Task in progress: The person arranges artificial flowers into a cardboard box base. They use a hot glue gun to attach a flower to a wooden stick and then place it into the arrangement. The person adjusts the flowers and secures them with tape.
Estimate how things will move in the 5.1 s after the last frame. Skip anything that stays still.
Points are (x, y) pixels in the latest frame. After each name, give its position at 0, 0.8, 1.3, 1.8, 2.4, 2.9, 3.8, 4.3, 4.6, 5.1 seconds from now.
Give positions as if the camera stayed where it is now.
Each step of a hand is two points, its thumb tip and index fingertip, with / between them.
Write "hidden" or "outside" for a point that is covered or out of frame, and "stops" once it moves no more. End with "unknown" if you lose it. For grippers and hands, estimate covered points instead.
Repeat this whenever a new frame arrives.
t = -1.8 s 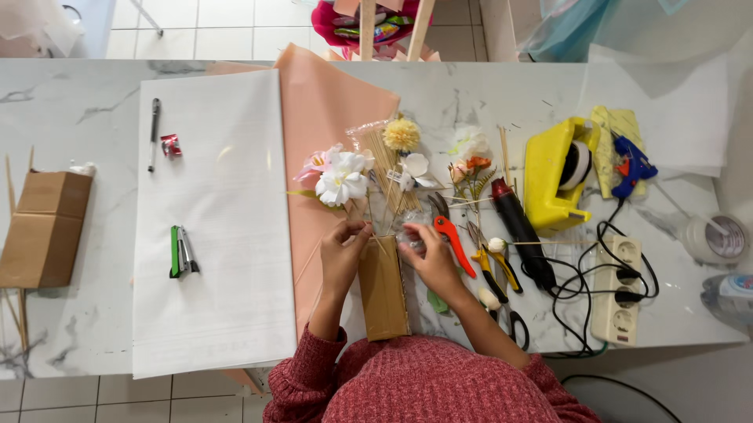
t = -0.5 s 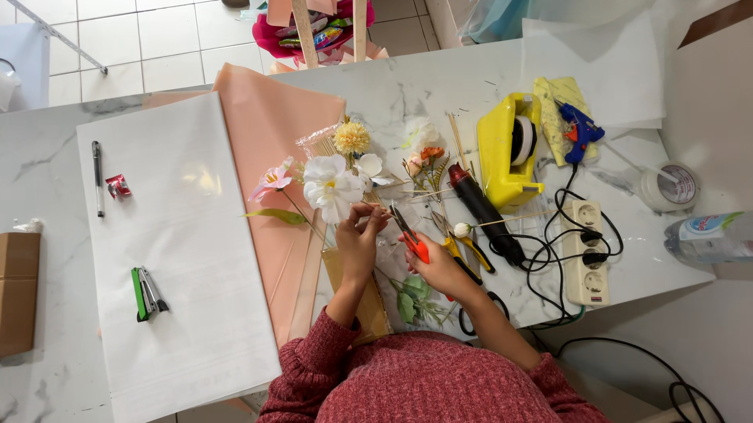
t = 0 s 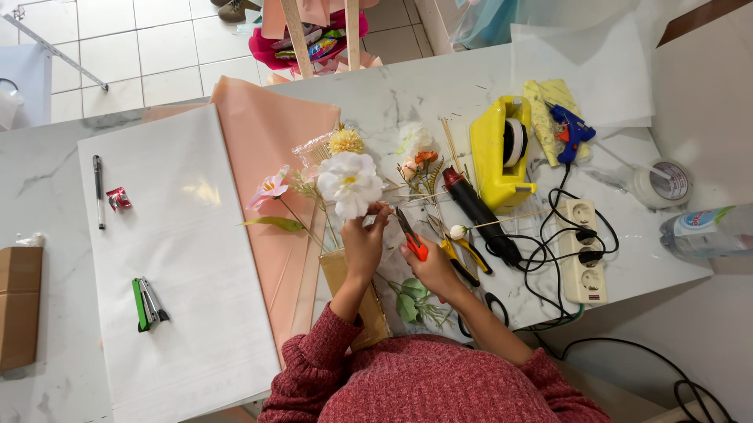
large white artificial flower: (349, 182) (292, 196) (277, 209) (269, 218) (275, 213) (292, 208) (292, 197) (292, 203) (293, 205) (304, 204)
left hand: (387, 207)/(385, 210) (316, 244)/(314, 240) (319, 249)/(316, 242) (317, 243)/(314, 242) (319, 244)/(315, 243) (335, 243)/(330, 240) (341, 255)/(333, 248) (346, 268)/(335, 256) (350, 271)/(338, 256) (356, 274)/(343, 258)
right hand: (400, 248)/(409, 258) (374, 263)/(374, 237) (361, 252)/(356, 236) (350, 249)/(348, 240) (355, 263)/(352, 247) (349, 245)/(345, 243) (336, 238)/(334, 238) (337, 245)/(336, 244) (343, 244)/(342, 243) (348, 248)/(349, 247)

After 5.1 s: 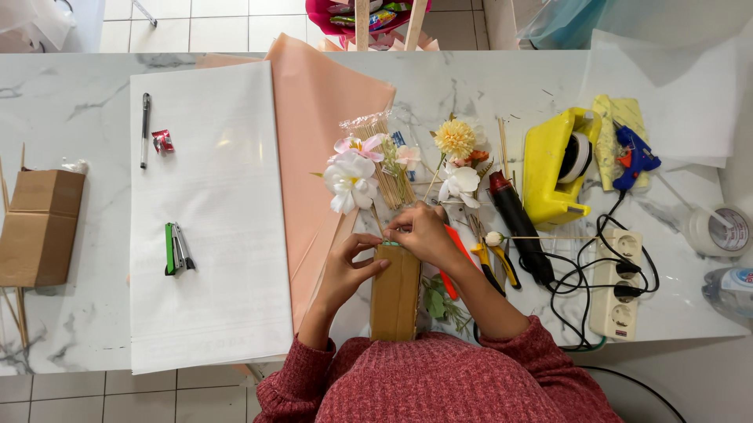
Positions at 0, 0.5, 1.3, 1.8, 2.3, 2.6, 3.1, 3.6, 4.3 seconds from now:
large white artificial flower: (349, 182) (352, 183) (361, 186) (360, 196) (351, 201) (349, 200) (346, 200) (340, 197) (340, 185)
left hand: (390, 264)/(379, 245) (390, 265)/(380, 244) (389, 268)/(379, 248) (387, 268)/(377, 249) (381, 270)/(370, 252) (379, 267)/(368, 250) (377, 268)/(365, 252) (373, 261)/(361, 247) (375, 245)/(363, 228)
right hand: (385, 236)/(386, 235) (384, 235)/(383, 229) (383, 236)/(387, 239) (382, 243)/(386, 245) (379, 244)/(381, 248) (376, 239)/(375, 240) (374, 244)/(376, 246) (368, 237)/(368, 236) (396, 230)/(392, 215)

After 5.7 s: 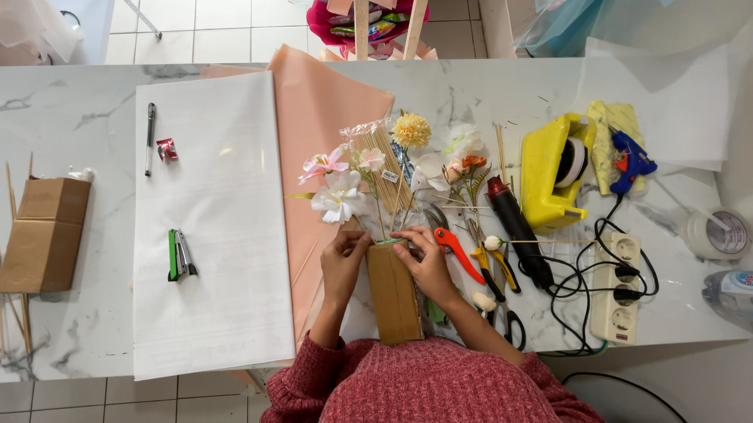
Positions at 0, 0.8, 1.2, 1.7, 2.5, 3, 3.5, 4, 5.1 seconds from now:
left hand: (369, 234)/(367, 235) (399, 260)/(381, 242) (396, 259)/(377, 241) (399, 263)/(380, 244) (383, 258)/(371, 239) (374, 236)/(372, 238) (376, 242)/(370, 245) (374, 236)/(368, 244) (370, 244)/(365, 254)
right hand: (396, 246)/(393, 234) (375, 225)/(379, 224) (373, 228)/(374, 229) (376, 239)/(379, 239) (377, 241)/(381, 244) (397, 244)/(398, 234) (391, 248)/(392, 241) (393, 245)/(390, 241) (386, 251)/(383, 247)

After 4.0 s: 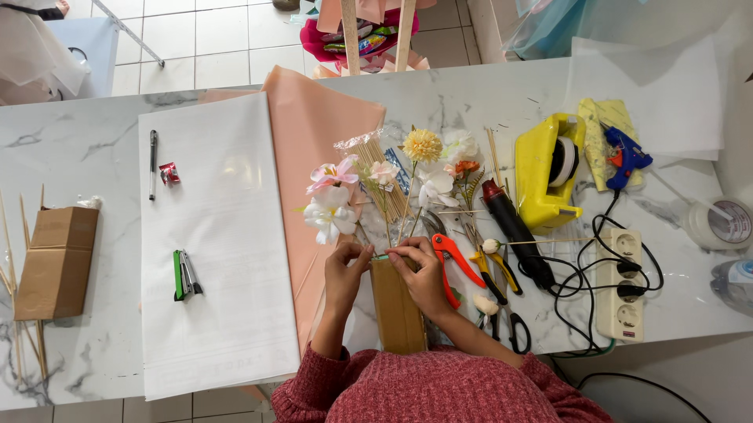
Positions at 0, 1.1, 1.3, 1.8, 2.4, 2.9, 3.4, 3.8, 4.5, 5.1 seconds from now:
large white artificial flower: (329, 215) (328, 221) (326, 223) (326, 237) (325, 202) (331, 209) stops
cardboard box base with flowers: (398, 305) (394, 311) (395, 315) (407, 327) (398, 290) (390, 282) (405, 288) (409, 289) (407, 291) (403, 290)
orange artificial flower sprig: (466, 176) (466, 176) (466, 176) (466, 176) (466, 176) (466, 176) (456, 171) (400, 181) (389, 186) (368, 203)
left hand: (372, 247)/(367, 254) (368, 255)/(365, 264) (367, 257)/(364, 266) (373, 268)/(372, 276) (391, 261)/(362, 252) (374, 250)/(346, 245) (405, 272)/(364, 248) (401, 268)/(362, 246) (398, 271)/(364, 245) (394, 270)/(363, 244)
right hand: (390, 254)/(387, 251) (383, 260)/(380, 257) (382, 262)/(380, 259) (390, 274)/(388, 270) (409, 239)/(409, 231) (465, 231)/(465, 219) (465, 225)/(464, 218) (429, 232)/(430, 225) (411, 233)/(410, 227) (410, 237)/(408, 232)

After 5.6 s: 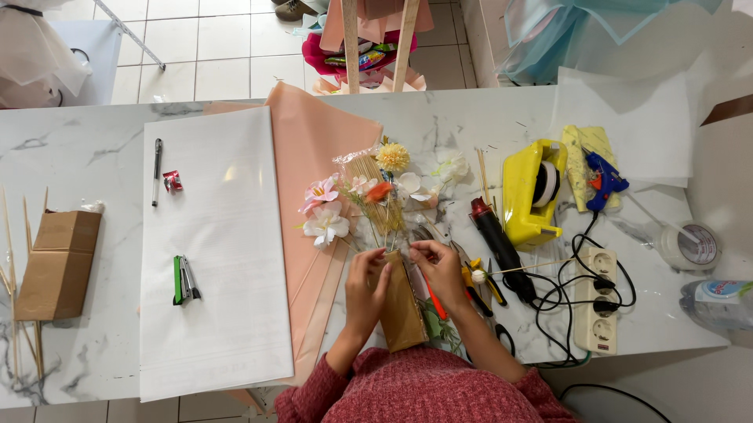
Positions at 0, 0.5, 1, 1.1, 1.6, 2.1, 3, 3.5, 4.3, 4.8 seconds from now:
orange-handled pruning shears: (433, 295) (433, 295) (433, 295) (433, 295) (433, 295) (433, 295) (469, 267) (495, 279) (484, 270) (481, 275)
orange artificial flower sprig: (381, 202) (405, 215) (458, 213) (448, 210) (395, 212) (387, 194) (370, 199) (351, 193) (381, 198) (395, 196)
left hand: (391, 265)/(385, 249) (417, 245)/(411, 235) (438, 269)/(433, 262) (437, 275)/(433, 268) (429, 265)/(427, 259) (419, 252)/(417, 250) (409, 246)/(407, 244) (399, 228)/(394, 226) (426, 235)/(420, 235) (433, 239)/(428, 238)
right hand: (409, 251)/(409, 246) (419, 268)/(418, 264) (430, 258)/(429, 256) (429, 259)/(431, 260) (441, 260)/(435, 249) (459, 286)/(457, 268) (430, 296)/(443, 260) (448, 299)/(434, 283) (439, 281)/(441, 283) (436, 281)/(440, 292)

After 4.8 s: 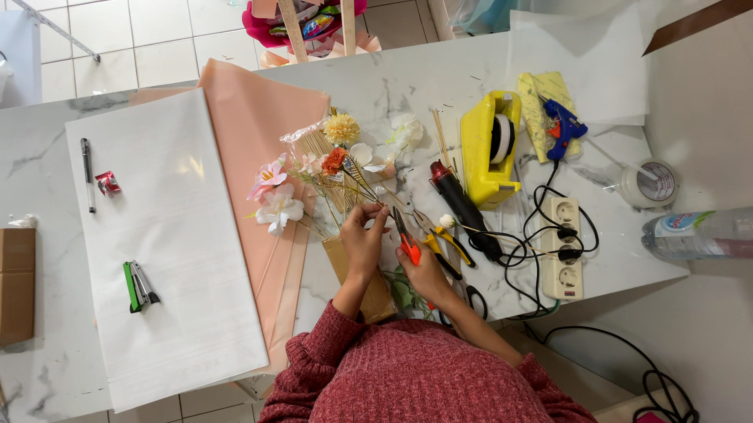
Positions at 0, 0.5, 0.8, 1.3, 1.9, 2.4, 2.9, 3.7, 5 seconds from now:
orange-handled pruning shears: (407, 243) (412, 243) (408, 237) (348, 239) stops
orange artificial flower sprig: (341, 169) (339, 169) (345, 167) (342, 184) (346, 157) (334, 169) (339, 155) (377, 172) (404, 190)
left hand: (386, 209)/(382, 209) (383, 208)/(379, 209) (384, 215)/(380, 213) (364, 242)/(360, 239) (335, 238)/(333, 233) (341, 248)/(320, 232) (346, 249)/(331, 234) (353, 234)/(352, 233) (365, 243)/(366, 240)
right hand: (396, 251)/(401, 261) (396, 250)/(402, 253) (405, 254)/(420, 216) (360, 228)/(363, 225) (349, 203)/(354, 202) (343, 209)/(348, 212) (345, 197)/(348, 205) (365, 218)/(368, 218) (392, 203)/(395, 196)

